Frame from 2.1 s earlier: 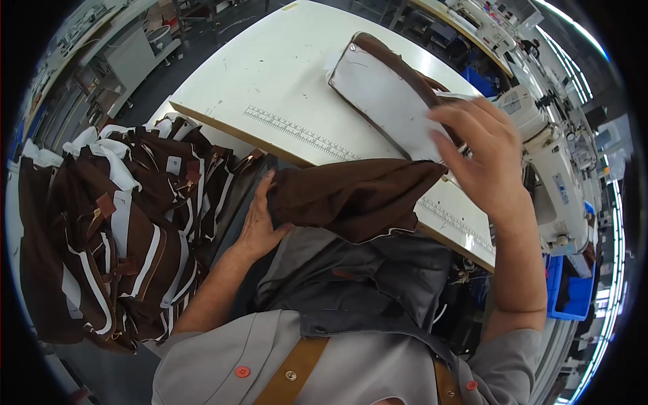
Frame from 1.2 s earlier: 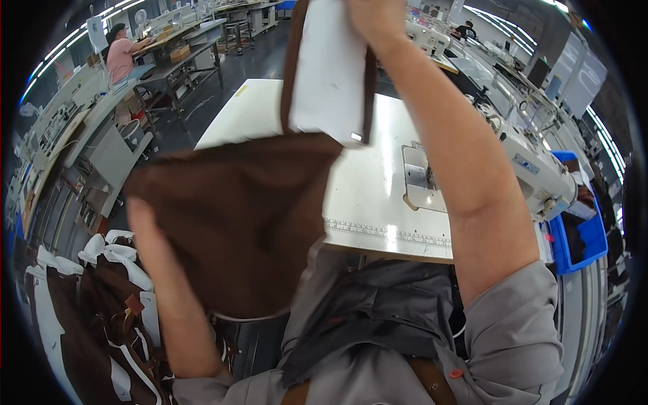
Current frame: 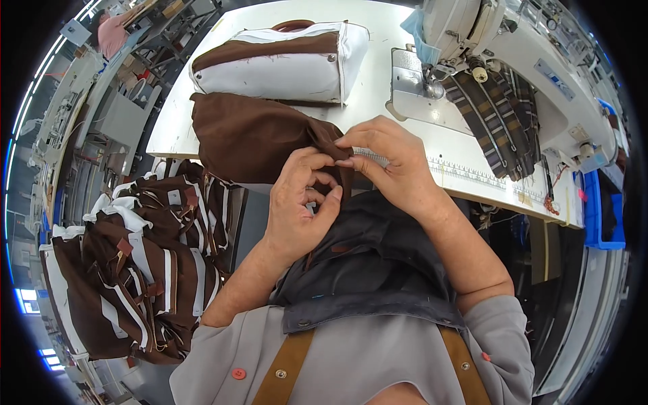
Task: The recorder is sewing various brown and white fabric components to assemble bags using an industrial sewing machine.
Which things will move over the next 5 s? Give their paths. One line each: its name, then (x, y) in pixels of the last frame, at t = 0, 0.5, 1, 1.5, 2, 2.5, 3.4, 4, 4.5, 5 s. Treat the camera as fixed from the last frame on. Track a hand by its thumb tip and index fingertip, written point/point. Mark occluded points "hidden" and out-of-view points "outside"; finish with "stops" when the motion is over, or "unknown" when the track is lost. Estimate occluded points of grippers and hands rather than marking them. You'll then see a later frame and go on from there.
brown zippered bag lining: (261, 140) (241, 142) (237, 146) (248, 145) (221, 134) (237, 124) (250, 124) (293, 133) (265, 132) (183, 51)
white and brown bag shell: (278, 63) (278, 63) (278, 63) (278, 63) (278, 63) (278, 63) (278, 63) (308, 46) (264, 25) outside
left hand: (337, 192)/(332, 161) (306, 169)/(291, 151) (284, 154)/(279, 150) (287, 192)/(296, 176) (299, 85)/(297, 78) (318, 78)/(313, 67) (328, 84)/(323, 61) (332, 89)/(366, 56) (272, 52)/(287, 45) outside
right hand: (349, 163)/(346, 140) (337, 166)/(340, 158) (326, 169)/(326, 157) (319, 189)/(320, 181) (328, 111)/(335, 107) (347, 94)/(357, 96) (346, 92)/(350, 91) (367, 99)/(370, 97) (324, 63)/(325, 58) outside

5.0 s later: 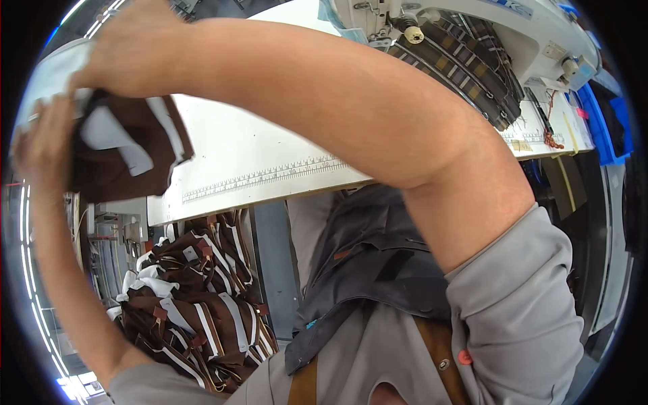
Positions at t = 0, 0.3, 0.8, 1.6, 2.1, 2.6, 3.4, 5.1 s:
brown zippered bag lining: (127, 147) (197, 177) (252, 126) (254, 111) (253, 107) (253, 102) (250, 103) outside
white and brown bag shell: (56, 81) (218, 113) (270, 72) (267, 60) (265, 56) (266, 50) (256, 53) hidden
left hand: (63, 121)/(72, 88) (275, 136)/(281, 115) (344, 98)/(346, 81) (343, 82)/(342, 79) (344, 78)/(346, 72) stops
right hand: (115, 79)/(101, 85) (315, 126)/(302, 125) (387, 90)/(381, 86) (385, 73)/(370, 71) (384, 74)/(369, 66) (387, 74)/(375, 68) (384, 71)/(380, 66) (393, 55)/(380, 48)

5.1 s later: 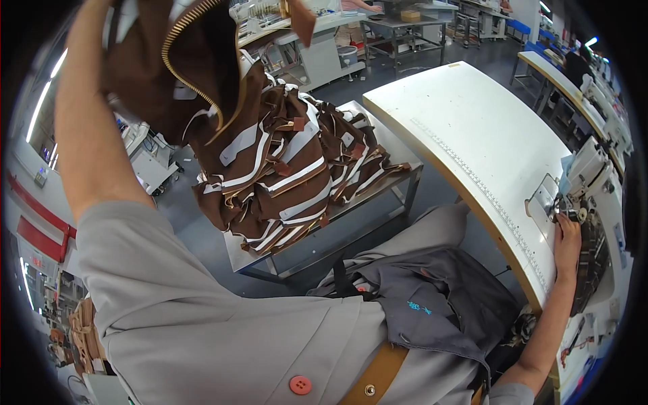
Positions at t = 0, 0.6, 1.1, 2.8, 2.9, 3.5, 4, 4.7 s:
brown zippered bag lining: (172, 66) (241, 126) (240, 121) hidden hidden hidden hidden hidden
white and brown bag shell: (124, 20) (195, 132) (216, 104) hidden hidden hidden hidden hidden
left hand: outside (215, 88)/(202, 68) (233, 73)/(210, 68) (533, 263)/(549, 261) (533, 261)/(548, 259) (532, 256)/(544, 258) (529, 264)/(541, 262) (494, 363)/(504, 370)
right hand: (561, 225)/(561, 215) (562, 227)/(561, 217) (565, 229)/(564, 219) (527, 368)/(529, 368) (514, 392)/(518, 390) outside unknown

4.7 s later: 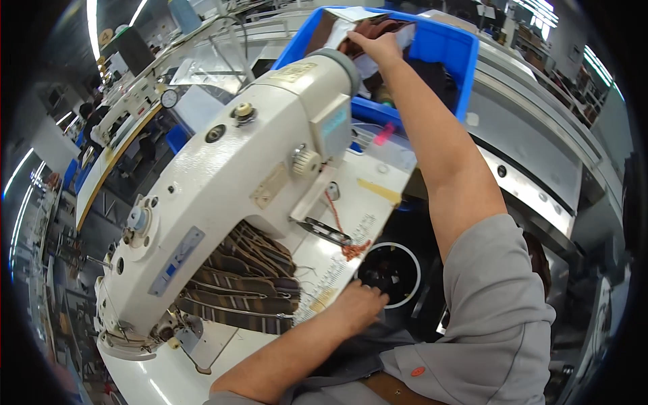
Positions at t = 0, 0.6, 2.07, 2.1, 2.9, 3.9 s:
white and brown bag shell: (367, 38) (317, 31) (420, 10) (411, 11) (532, 153) (533, 166)
white and brown bag shell: hidden hidden hidden hidden (507, 169) (514, 199)
small white fabric piece: hidden hidden (361, 19) (351, 20) (478, 154) (469, 123)
left hand: (374, 320)/(379, 298) (397, 316)/(397, 299) (390, 317)/(397, 296) (388, 316)/(394, 295) (360, 316)/(366, 297) (364, 323)/(372, 303)
right hand: (348, 35)/(378, 38) (217, 79)/(245, 70) (469, 2)/(474, 0) (474, 2)/outside (541, 192)/(541, 190) (465, 125)/(477, 110)

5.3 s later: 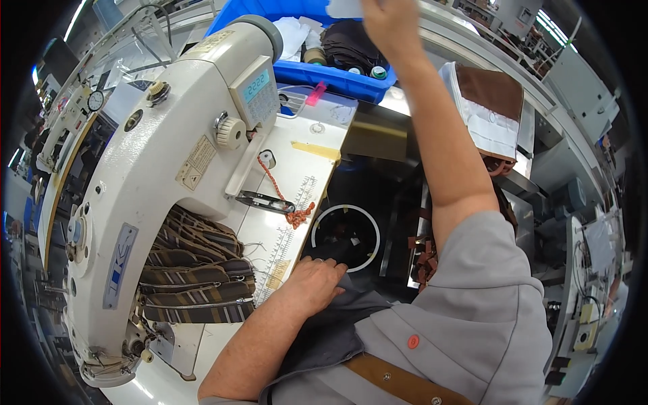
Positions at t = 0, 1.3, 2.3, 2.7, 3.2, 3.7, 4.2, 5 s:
white and brown bag shell: (486, 113) (486, 113) (497, 105) (506, 113) (494, 125) (433, 77) (342, 312) outside
white and brown bag shell: (468, 146) (468, 146) (493, 159) (547, 182) (538, 208) (481, 159) (477, 152) (491, 151)
small white fabric piece: (344, 8) (300, 38) (300, 38) (300, 38) (300, 38) (300, 38) (300, 38) hidden
left hand: (338, 291)/(340, 268) (327, 312)/(330, 290) (334, 343)/(330, 319) (490, 221)/(487, 157) (498, 136)/(479, 131) (434, 54)/(429, 88) outside/(209, 392) unknown
right hand: outside (492, 160)/(486, 166) (529, 45)/(527, 55) (491, 144)/(493, 140) (513, 208)/(511, 207) (486, 162)/(491, 143) (503, 137)/(497, 122) (353, 156)/(337, 144)

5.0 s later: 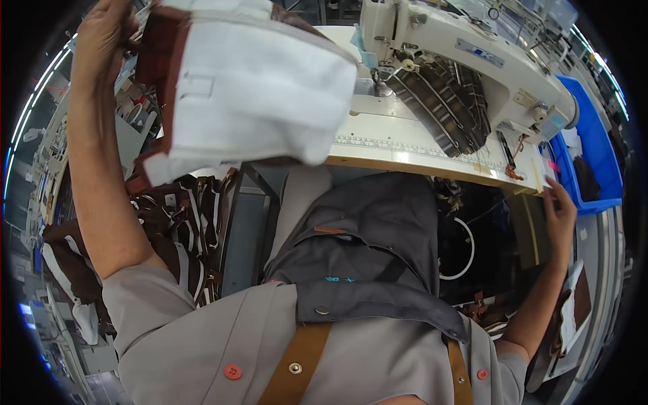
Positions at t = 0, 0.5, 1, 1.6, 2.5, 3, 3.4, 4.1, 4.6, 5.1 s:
white and brown bag shell: (243, 91) (264, 114) (268, 117) (262, 117) (270, 84) (284, 74) (309, 72) (342, 94) stops
brown zippered bag lining: (500, 359) (500, 359) (500, 359) (500, 359) (500, 359) (500, 359) (500, 359) (488, 365) (534, 314) (474, 297)
left hand: outside (184, 85)/(178, 74) (296, 156)/(241, 128) (291, 155)/(235, 129) (251, 86)/(223, 59) (265, 70)/(257, 67) (286, 78)/(274, 57) (367, 157)/(366, 141) (443, 248)/(445, 231) (471, 271)/(469, 269)
right hand: (550, 195)/(551, 182) (409, 204)/(404, 195) (361, 143)/(363, 125) (303, 80)/(306, 72) (310, 97)/(330, 86) (318, 92)/(330, 84) (344, 124)/(352, 107) (496, 389)/(494, 399) (511, 296)/(503, 311) (485, 321)/(493, 318)

